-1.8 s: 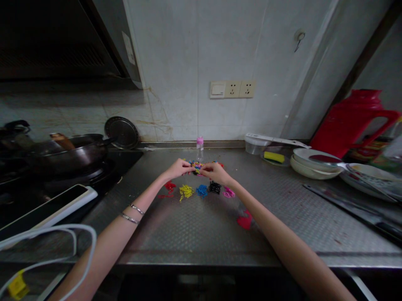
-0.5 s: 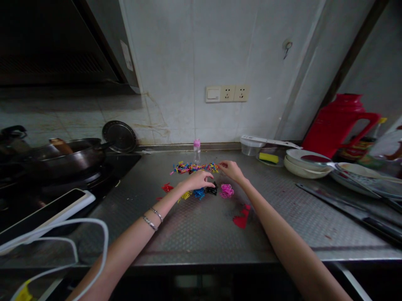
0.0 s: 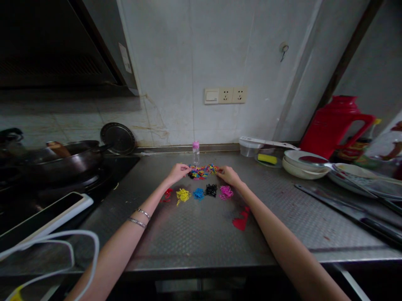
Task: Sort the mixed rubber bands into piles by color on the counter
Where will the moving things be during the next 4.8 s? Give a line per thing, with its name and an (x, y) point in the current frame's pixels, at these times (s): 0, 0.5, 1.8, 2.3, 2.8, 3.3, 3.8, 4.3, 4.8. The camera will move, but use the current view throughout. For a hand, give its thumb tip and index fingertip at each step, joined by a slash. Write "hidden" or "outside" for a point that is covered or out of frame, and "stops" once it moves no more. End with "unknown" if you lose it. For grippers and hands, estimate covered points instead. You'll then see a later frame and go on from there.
yellow rubber band: hidden (216, 171) (188, 188) hidden hidden hidden hidden hidden hidden
red rubber band: hidden hidden hidden hidden hidden hidden hidden (196, 175) (166, 187)
left hand: (192, 169)/(192, 173) (186, 168)/(186, 171) (186, 172)/(185, 175) (180, 176)/(180, 176) (181, 175)/(181, 176) (180, 175)/(181, 176) (183, 172)/(183, 174) (196, 177)/(197, 178) (167, 187)/(166, 187)
right hand: (217, 174)/(216, 172) (217, 172)/(217, 173) (191, 188)/(189, 189) (210, 171)/(208, 173) (212, 173)/(212, 174) (220, 171)/(220, 172) (213, 171)/(212, 170) (197, 179)/(195, 176) (196, 186)/(193, 186)

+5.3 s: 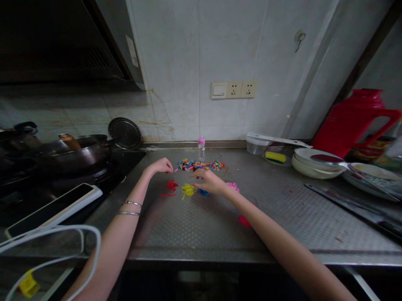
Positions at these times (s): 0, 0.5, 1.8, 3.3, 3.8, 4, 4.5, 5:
red rubber band: hidden hidden hidden hidden (221, 162) (213, 164) (179, 176) hidden
left hand: (172, 172)/(172, 173) (178, 170)/(175, 171) (233, 184)/(233, 180) (185, 162)/(185, 167) (185, 163)/(185, 168) (184, 163)/(184, 167) (181, 163)/(182, 165) (182, 169)/(182, 169)
right hand: (193, 185)/(189, 178) (225, 164)/(222, 163) (232, 166)/(230, 165) (225, 164)/(224, 165) (223, 164)/(221, 164) (214, 165)/(212, 165) (184, 176)/(178, 178) (204, 169)/(193, 168)

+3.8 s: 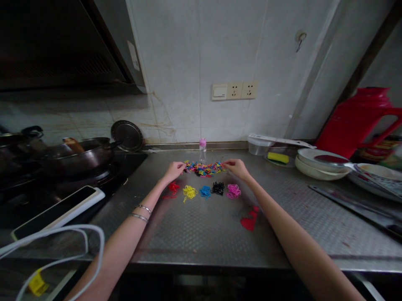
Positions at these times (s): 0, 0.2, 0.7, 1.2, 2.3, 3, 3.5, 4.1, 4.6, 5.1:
light pink rubber band: hidden hidden hidden hidden hidden hidden hidden (209, 170) (238, 184) (243, 188)
red rubber band: (222, 164) (214, 166) (180, 178) hidden hidden hidden hidden hidden hidden hidden
left hand: (186, 165)/(187, 169) (185, 165)/(185, 169) (182, 164)/(183, 167) (183, 170)/(183, 171) (185, 169)/(186, 171) (186, 169)/(185, 170) (184, 165)/(184, 166) (210, 169)/(210, 170) (236, 184)/(238, 185) (228, 178)/(231, 175)
right hand: (224, 165)/(222, 165) (216, 166)/(214, 166) (185, 178)/(179, 180) (205, 170)/(194, 170) (231, 172)/(225, 172) (232, 172)/(226, 173) (232, 172)/(226, 173) (234, 172)/(228, 172) stops

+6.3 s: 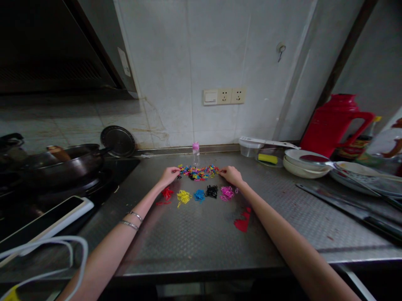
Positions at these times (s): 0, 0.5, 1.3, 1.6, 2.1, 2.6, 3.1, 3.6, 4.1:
blue rubber band: hidden hidden (180, 177) (191, 176) (202, 181) hidden hidden hidden hidden
yellow rubber band: hidden hidden hidden hidden hidden hidden (214, 173) (187, 189) hidden
left hand: (180, 172)/(182, 171) (180, 173)/(182, 171) (180, 179)/(179, 180) (191, 176)/(192, 177) (203, 178)/(203, 181) (182, 171)/(184, 174) (180, 173)/(182, 175) (180, 173)/(182, 175) (187, 178)/(188, 176)
right hand: (219, 173)/(219, 173) (208, 173)/(207, 173) (209, 173)/(207, 172) (222, 170)/(220, 170) (216, 177)/(213, 175) (215, 177)/(213, 177) (214, 174)/(214, 175) (189, 190)/(187, 189) (195, 182)/(191, 180)

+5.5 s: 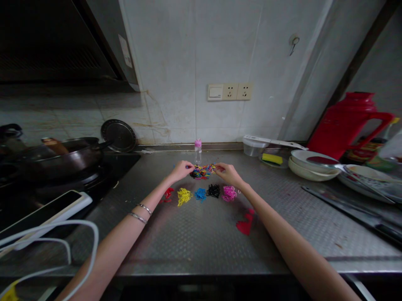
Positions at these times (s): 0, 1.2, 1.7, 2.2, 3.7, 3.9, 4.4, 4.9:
black rubber band: (194, 168) (211, 186) hidden hidden hidden hidden hidden hidden
yellow rubber band: hidden hidden (214, 169) (186, 188) hidden hidden hidden hidden
black rubber band: hidden hidden hidden hidden hidden hidden (191, 169) (215, 185)
left hand: (195, 168)/(196, 170) (210, 187)/(212, 188) (200, 170)/(201, 171) (190, 166)/(191, 168) (180, 171)/(180, 172) (180, 169)/(181, 169) (191, 170)/(193, 170) (213, 188)/(215, 186)
right hand: (216, 171)/(213, 167) (217, 170)/(215, 169) (215, 171)/(212, 170) (191, 190)/(184, 190) (219, 170)/(215, 169) (221, 170)/(217, 168) (225, 170)/(221, 168) (223, 174)/(218, 169)

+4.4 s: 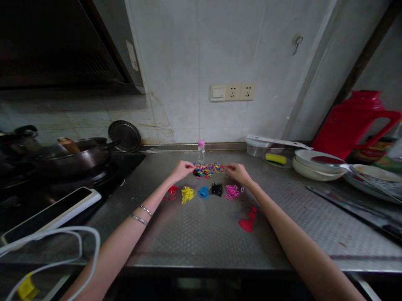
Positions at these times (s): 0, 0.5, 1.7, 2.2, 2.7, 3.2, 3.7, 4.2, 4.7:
black rubber band: (195, 168) (218, 184) hidden hidden hidden hidden hidden hidden hidden
blue rubber band: hidden hidden hidden hidden hidden hidden hidden (213, 170) (202, 176)
left hand: (195, 169)/(196, 169) (216, 186)/(218, 185) (196, 168)/(197, 169) (190, 168)/(190, 168) (197, 178)/(197, 177) (198, 178)/(199, 178) (198, 177)/(198, 179) (200, 174)/(199, 176) (204, 169)/(205, 172)
right hand: (228, 170)/(224, 167) (226, 173)/(221, 168) (228, 163)/(223, 160) (204, 182)/(199, 184) (210, 177)/(205, 179) (219, 171)/(215, 171) (222, 170)/(219, 172) (216, 173)/(213, 172) (204, 176)/(201, 169)

